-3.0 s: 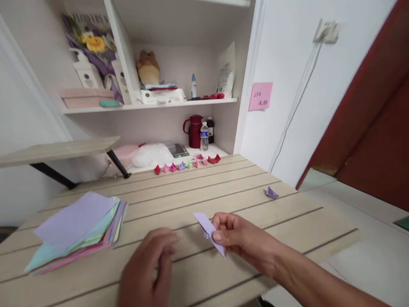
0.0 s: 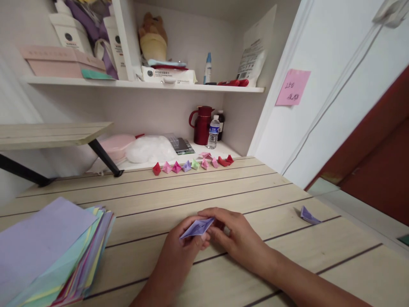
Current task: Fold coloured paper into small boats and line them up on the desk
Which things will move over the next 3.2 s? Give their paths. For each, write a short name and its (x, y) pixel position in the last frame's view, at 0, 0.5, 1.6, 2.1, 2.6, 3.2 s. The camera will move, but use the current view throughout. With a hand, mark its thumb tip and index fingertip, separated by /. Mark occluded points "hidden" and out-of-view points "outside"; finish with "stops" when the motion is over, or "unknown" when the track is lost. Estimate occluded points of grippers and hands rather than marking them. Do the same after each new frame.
purple paper boat: (197, 228) (198, 229) (200, 237) (208, 230) (209, 233) (209, 227)
left hand: (209, 233)/(208, 222) (208, 237)/(209, 224) (213, 242)/(217, 233) (193, 235)/(199, 222) (200, 233)/(204, 242) (194, 234)/(201, 238)
right hand: (212, 230)/(198, 216) (213, 230)/(206, 221) (212, 227)/(208, 238) (215, 223)/(215, 233) (214, 226)/(211, 234) (220, 226)/(215, 211)

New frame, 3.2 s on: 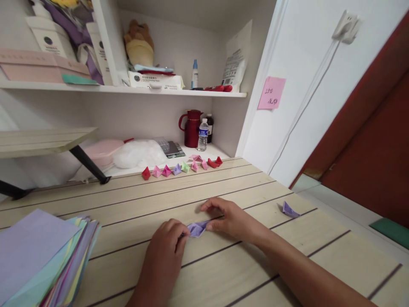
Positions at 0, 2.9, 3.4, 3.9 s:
red paper boat: (218, 161) (218, 161) (216, 160) (226, 180)
right hand: (208, 227)/(202, 213) (223, 163)/(226, 161) (218, 161)/(220, 158) (229, 186)/(231, 190)

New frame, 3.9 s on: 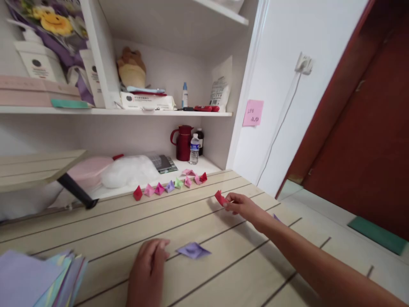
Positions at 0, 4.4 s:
red paper boat: (220, 199) (194, 251)
right hand: (223, 206)/(226, 209) (207, 186)/(207, 185)

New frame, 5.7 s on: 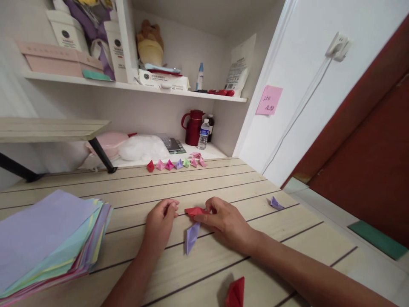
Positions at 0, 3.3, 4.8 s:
right hand: (204, 221)/(193, 218) (219, 162)/(221, 161) outside/(232, 280)

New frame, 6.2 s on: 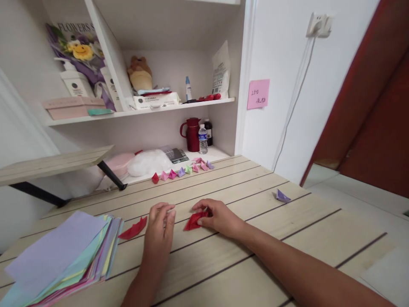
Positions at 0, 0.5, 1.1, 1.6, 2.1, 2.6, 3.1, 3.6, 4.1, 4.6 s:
red paper boat: (195, 222) (190, 217) (189, 217) (190, 216) (193, 216) (199, 217) (196, 218) (191, 215) stops
left hand: (171, 212)/(174, 207) (181, 217)/(184, 211) (185, 218)/(189, 219) (188, 226)/(191, 216) (190, 228)/(194, 225) (185, 227)/(196, 225) (190, 223)/(194, 227) (183, 215)/(179, 207) (186, 217)/(182, 215) (188, 217)/(185, 216)
right hand: (200, 225)/(194, 213) (199, 222)/(192, 213) (197, 212)/(192, 211) (198, 211)/(193, 205) (200, 211)/(193, 201) (207, 211)/(197, 206) (201, 220)/(197, 216) (195, 222)/(194, 220) (194, 219)/(193, 215) (193, 219)/(191, 210)

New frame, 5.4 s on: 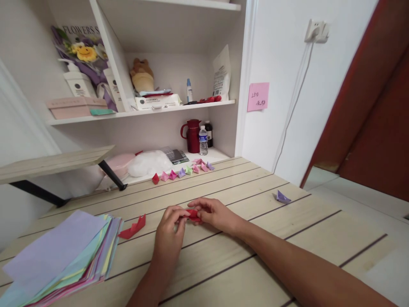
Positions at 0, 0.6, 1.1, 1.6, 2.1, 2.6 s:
red paper boat: (193, 216) (197, 212) (196, 217) (196, 219) (207, 209) (198, 212)
left hand: (185, 218)/(191, 218) (192, 216)/(186, 204) (191, 217)/(192, 206) (190, 214)/(193, 206) (189, 214)/(190, 207) (195, 216)/(191, 206)
right hand: (193, 215)/(189, 209) (195, 211)/(195, 213) (193, 210)/(193, 210) (193, 214)/(194, 213) (201, 209)/(196, 215) (197, 208)/(199, 213)

